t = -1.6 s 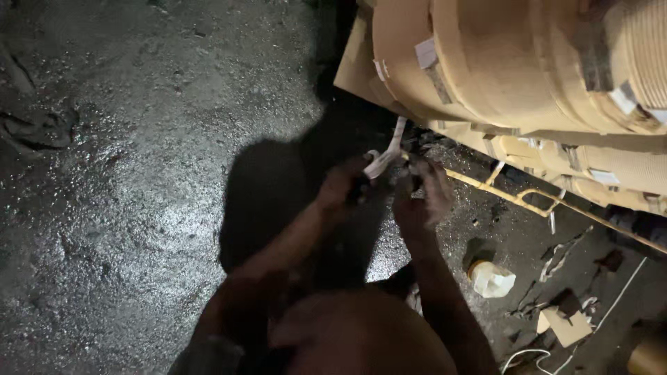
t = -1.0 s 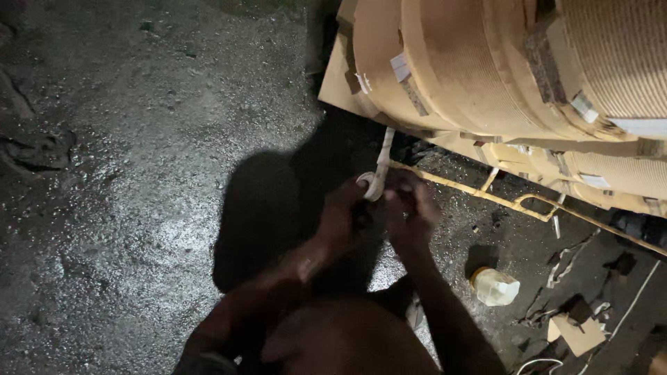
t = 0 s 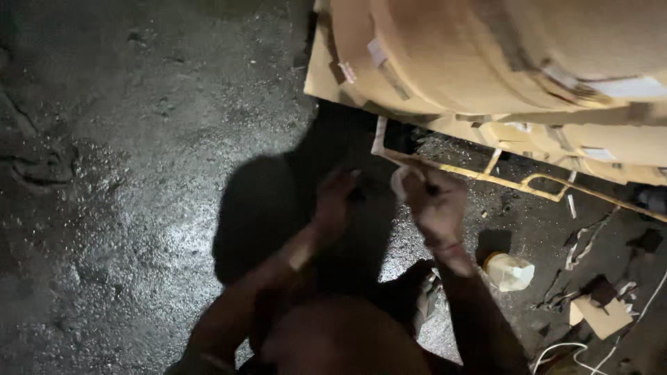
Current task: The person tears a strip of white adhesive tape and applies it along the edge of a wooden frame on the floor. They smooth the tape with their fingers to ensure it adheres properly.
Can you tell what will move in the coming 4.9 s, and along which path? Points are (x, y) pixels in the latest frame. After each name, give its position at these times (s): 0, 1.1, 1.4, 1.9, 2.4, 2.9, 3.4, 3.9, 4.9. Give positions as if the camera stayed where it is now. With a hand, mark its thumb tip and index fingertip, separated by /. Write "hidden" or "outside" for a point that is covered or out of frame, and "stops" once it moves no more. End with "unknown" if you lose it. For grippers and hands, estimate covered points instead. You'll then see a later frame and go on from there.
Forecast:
roll of white tape: (403, 183) (385, 143) (375, 168) (411, 190) (412, 142) (388, 159) (368, 172) (384, 187) (398, 122)
left hand: (355, 180)/(359, 186) (381, 143)/(396, 143) (369, 171)/(384, 178) (368, 188)/(386, 193) (401, 142)/(411, 133) (394, 130)/(408, 125) (371, 168)/(384, 170) (337, 194)/(345, 204) (374, 113)/(394, 109)
right hand: (409, 176)/(402, 169) (418, 153)/(435, 137) (377, 176)/(415, 151) (404, 178)/(403, 165) (397, 126)/(419, 135) (419, 126)/(472, 121) (395, 206)/(413, 174) (386, 174)/(383, 156) (414, 134)/(414, 114)

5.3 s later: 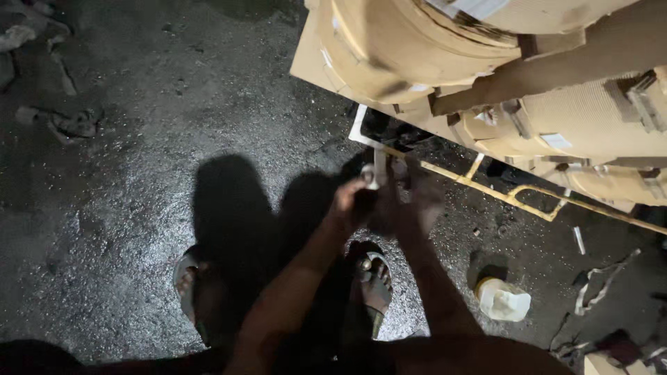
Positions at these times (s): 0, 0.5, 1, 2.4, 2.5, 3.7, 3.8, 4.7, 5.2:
roll of white tape: (373, 176) (400, 175) (399, 137) hidden hidden (413, 143) (418, 152) (425, 151) (427, 154)
left hand: (366, 179)/(380, 176) (352, 177)/(366, 179) (393, 151)/(397, 142) (380, 141)/(378, 145) (381, 145)/(379, 146) (415, 148)/(426, 133) (398, 152)/(408, 145) (383, 144)/(406, 150) (402, 152)/(420, 152)
right hand: (384, 171)/(406, 158) (405, 158)/(399, 164) (395, 132)/(412, 133) (379, 194)/(388, 172) (379, 191)/(391, 189) (413, 136)/(419, 140) (438, 148)/(427, 145) (431, 137)/(424, 147) (448, 151)/(440, 149)

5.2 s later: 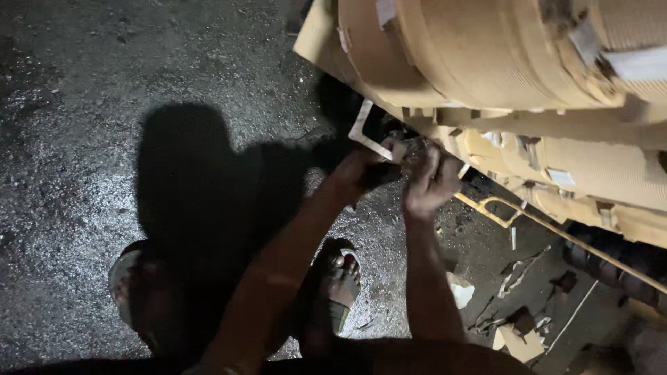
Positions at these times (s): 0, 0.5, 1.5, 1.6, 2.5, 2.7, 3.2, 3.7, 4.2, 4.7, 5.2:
roll of white tape: (409, 152) (382, 205) (415, 154) (414, 152) (391, 206) (418, 168) (414, 154) (384, 197) (420, 153) (417, 154) (387, 205)
left hand: (382, 146)/(398, 147) (373, 210)/(383, 206) (394, 133)/(405, 140) (395, 132)/(406, 137) (357, 185)/(373, 190) (361, 152)/(377, 154) (403, 130)/(414, 137) (370, 198)/(383, 190) (363, 149)/(375, 145) (415, 170)/(420, 148) (373, 205)/(390, 210)
right hand: (433, 155)/(423, 151) (380, 191)/(394, 170) (432, 146)/(429, 140) (433, 162)/(427, 141) (404, 197)/(402, 179) (426, 157)/(419, 160) (436, 144)/(426, 154) (385, 188)/(417, 163) (438, 142)/(431, 143) (426, 145)/(438, 152) (383, 197)/(415, 177)

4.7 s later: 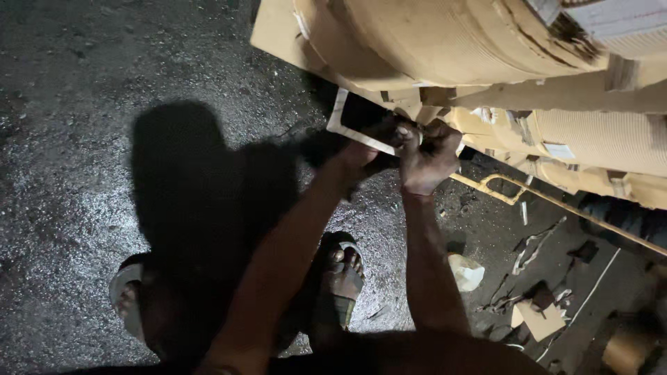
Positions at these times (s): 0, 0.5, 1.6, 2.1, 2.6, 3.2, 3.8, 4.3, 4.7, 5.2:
roll of white tape: (409, 136) (383, 193) (413, 142) (384, 194) (430, 170) (419, 149) (424, 148) (396, 141) (387, 186) (396, 208)
left hand: (408, 154)/(412, 130) (369, 194)/(387, 197) (404, 136)/(422, 129) (376, 207)/(386, 189) (381, 159)/(386, 147) (400, 161)/(405, 142) (415, 140)/(424, 135) (388, 140)/(403, 133) (367, 185)/(389, 183) (358, 195)/(378, 177)
right hand: (416, 125)/(431, 131) (376, 185)/(409, 161) (427, 151)/(420, 149) (386, 185)/(409, 164) (453, 155)/(428, 165) (434, 135)/(445, 140) (417, 151)/(419, 144) (426, 157)/(432, 154) (384, 187)/(412, 166) (400, 196)/(405, 179)

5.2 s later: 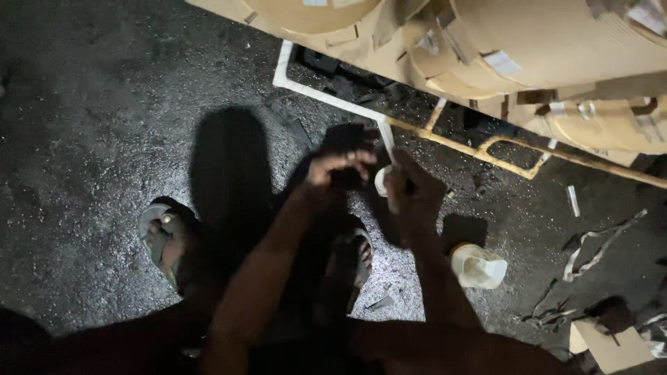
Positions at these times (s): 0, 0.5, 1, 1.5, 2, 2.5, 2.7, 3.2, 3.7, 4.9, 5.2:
roll of white tape: (388, 181) (403, 106) (397, 143) (389, 177) (408, 110) (399, 147) (396, 170) (422, 170) (429, 114) (439, 121) (425, 118)
left hand: (341, 165)/(366, 148) (407, 115)/(422, 113) (378, 142)/(401, 138) (381, 188)/(395, 182) (395, 121)/(406, 103) (391, 134)/(410, 131) (387, 171)/(404, 158) (384, 170)/(396, 164) (422, 117)/(432, 112) (398, 111)/(419, 109) (413, 114)/(429, 109)
right hand: (391, 167)/(398, 150) (412, 89)/(434, 89) (417, 152)/(423, 144) (392, 169)/(398, 158) (416, 97)/(437, 107) (426, 144)/(429, 134) (390, 163)/(415, 146) (431, 151)/(428, 153) (433, 102)/(438, 105) (438, 103)/(462, 112) (417, 101)/(440, 105)

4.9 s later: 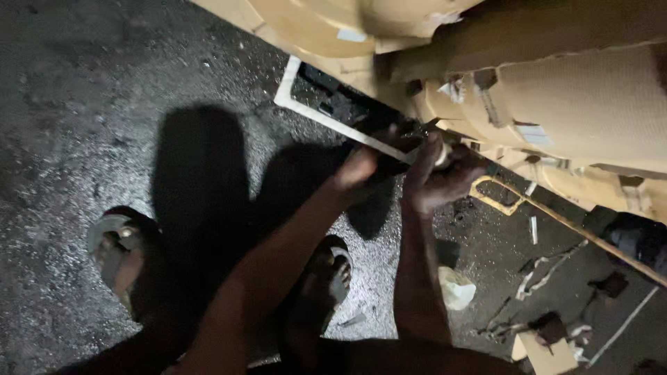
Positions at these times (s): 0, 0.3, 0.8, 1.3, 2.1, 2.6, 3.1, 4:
roll of white tape: (436, 152) (423, 147) (402, 162) (392, 214) (429, 153) (404, 168) (397, 194) (437, 156)
left hand: (393, 132)/(413, 133) (409, 139)/(424, 135) (395, 157)/(405, 154) (383, 221)/(394, 210) (403, 156)/(414, 137) (399, 164)/(411, 156) (376, 199)/(392, 183) (398, 150)/(405, 155)
right hand: (437, 135)/(458, 146) (417, 130)/(439, 136) (450, 188)/(438, 168) (398, 206)/(407, 187) (425, 141)/(456, 144) (444, 198)/(435, 172) (404, 193)/(411, 172) (438, 145)/(461, 136)

